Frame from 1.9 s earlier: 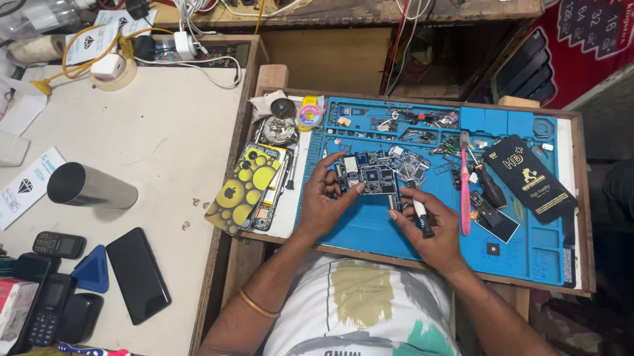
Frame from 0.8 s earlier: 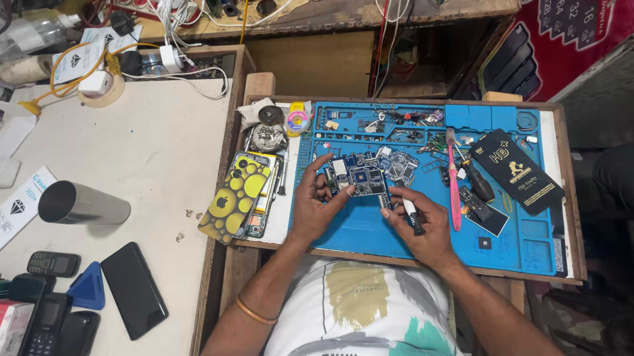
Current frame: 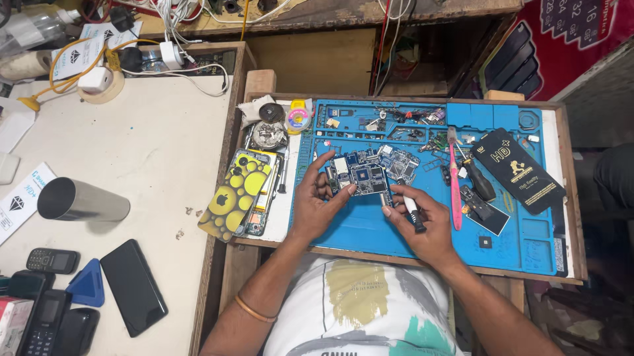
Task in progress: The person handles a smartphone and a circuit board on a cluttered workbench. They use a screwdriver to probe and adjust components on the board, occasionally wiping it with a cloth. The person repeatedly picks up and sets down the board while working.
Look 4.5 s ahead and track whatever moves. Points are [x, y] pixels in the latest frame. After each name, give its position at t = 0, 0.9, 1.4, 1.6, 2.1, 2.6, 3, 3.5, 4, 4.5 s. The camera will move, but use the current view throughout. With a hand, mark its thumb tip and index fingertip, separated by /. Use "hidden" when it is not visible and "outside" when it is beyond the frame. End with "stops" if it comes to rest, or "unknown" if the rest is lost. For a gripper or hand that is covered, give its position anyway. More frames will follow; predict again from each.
left hand: [352, 190]/[333, 152] [353, 189]/[334, 153] [353, 189]/[334, 152] [353, 189]/[334, 152] [355, 191]/[334, 156] [351, 188]/[334, 155] [353, 189]/[334, 154] [366, 210]/[339, 151] [364, 204]/[333, 159] [370, 211]/[332, 169]

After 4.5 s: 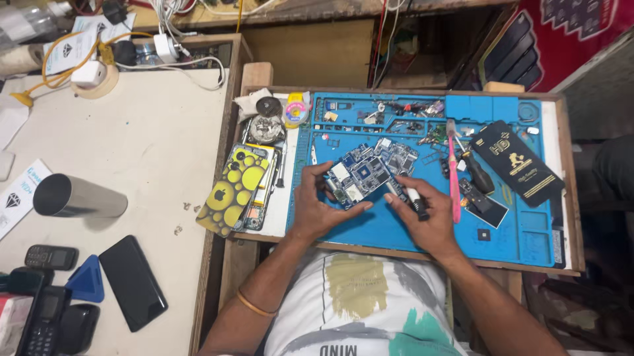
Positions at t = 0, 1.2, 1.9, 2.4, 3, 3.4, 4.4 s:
dark blue circuit board with silver slots: [360, 175] [362, 179] [363, 180] [365, 181] [364, 183] stops
black and white precision screwdriver: [411, 192] [400, 204] [401, 203] [401, 204] [405, 201] [428, 177] [410, 180]
left hand: [367, 206]/[329, 164] [362, 201]/[338, 149] [364, 203]/[340, 149] [365, 207]/[343, 151] [367, 209]/[341, 158] [367, 216]/[346, 161] [364, 216]/[346, 162]
right hand: [388, 200]/[395, 180] [378, 214]/[385, 205] [380, 210]/[383, 202] [380, 210]/[383, 205] [386, 206]/[388, 195] [389, 220]/[426, 159] [380, 254]/[407, 163]

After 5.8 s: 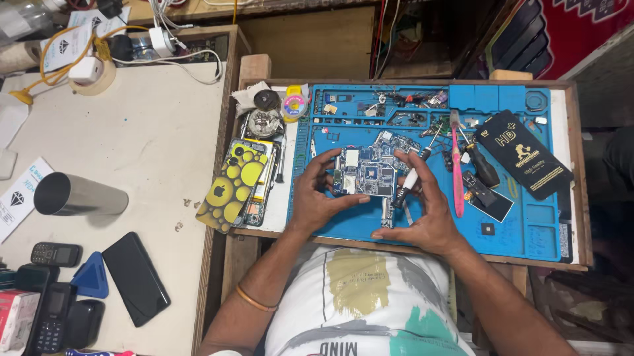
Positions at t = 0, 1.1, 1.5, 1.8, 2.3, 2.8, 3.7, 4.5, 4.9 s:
left hand: [364, 200]/[341, 151] [362, 206]/[332, 161] [362, 206]/[333, 159] [362, 207]/[333, 159] [361, 207]/[333, 159] [361, 206]/[330, 157] [360, 208]/[326, 157] [350, 211]/[318, 142] [351, 207]/[320, 143]

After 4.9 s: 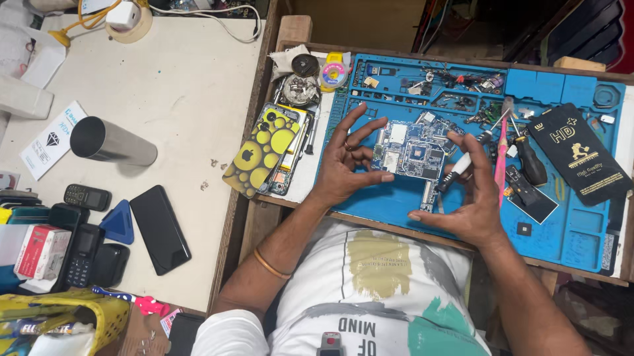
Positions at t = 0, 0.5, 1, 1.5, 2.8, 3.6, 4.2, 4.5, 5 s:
dark blue circuit board with silver slots: [412, 150] [410, 153] [410, 154] [411, 154] [413, 153] [380, 136] [373, 130] [373, 132] [368, 133]
black and white precision screwdriver: [471, 151] [470, 152] [471, 150] [471, 151] [471, 152] [466, 162] [437, 189] [429, 190] [414, 201]
left hand: [388, 180]/[363, 108] [387, 180]/[362, 111] [387, 181]/[365, 117] [386, 180]/[368, 120] [390, 178]/[375, 123] [396, 165]/[406, 169] [388, 159]/[397, 169] [387, 161]/[397, 164] [384, 157]/[395, 162]
right hand: [413, 217]/[468, 136] [413, 218]/[466, 136] [413, 219]/[464, 136] [411, 218]/[465, 136] [410, 218]/[463, 137] [414, 208]/[459, 150] [432, 192]/[434, 178] [423, 194]/[427, 180] [411, 202]/[412, 191]

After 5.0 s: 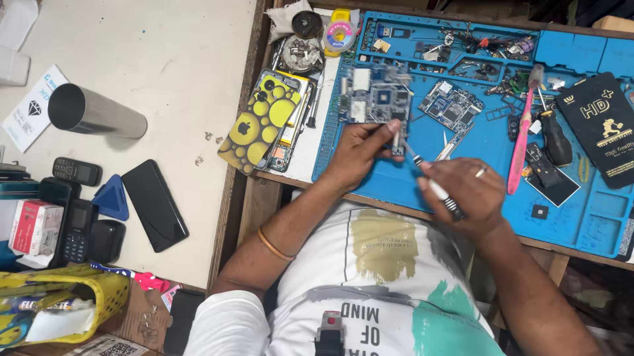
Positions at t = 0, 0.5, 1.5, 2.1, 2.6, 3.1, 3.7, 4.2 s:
dark blue circuit board with silver slots: [377, 96] [374, 93] [402, 115] [403, 117] [397, 108] [403, 119] [401, 114] [420, 132]
black and white precision screwdriver: [427, 176] [426, 177] [469, 161] [466, 159] [482, 154] [493, 164] [490, 171] [486, 164]
left hand: [394, 124]/[406, 129] [391, 123]/[403, 129] [407, 150]/[411, 154] [411, 153]/[407, 163] [401, 144]/[404, 149] [407, 149]/[409, 150] [403, 142]/[408, 143] [417, 160]/[413, 158]
right hand: [422, 176]/[425, 166] [419, 184]/[420, 174] [461, 162]/[471, 149] [458, 160]/[468, 148] [479, 152]/[481, 146] [490, 164]/[491, 152] [487, 164]/[484, 157] [483, 165]/[485, 153]

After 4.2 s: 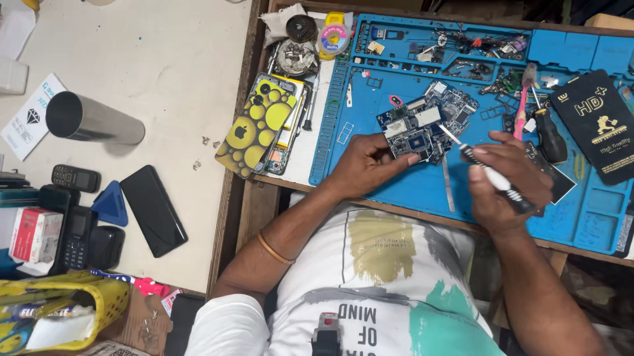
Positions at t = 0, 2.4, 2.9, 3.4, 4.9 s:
dark blue circuit board with silver slots: [415, 133] [392, 94] [376, 91] [386, 93] [390, 101]
black and white precision screwdriver: [480, 164] hidden [470, 163] [440, 151] [467, 136]
left hand: [413, 161]/[409, 159] [390, 118]/[395, 122] [386, 119]/[384, 110] [373, 110]/[398, 105] [387, 115]/[396, 115]

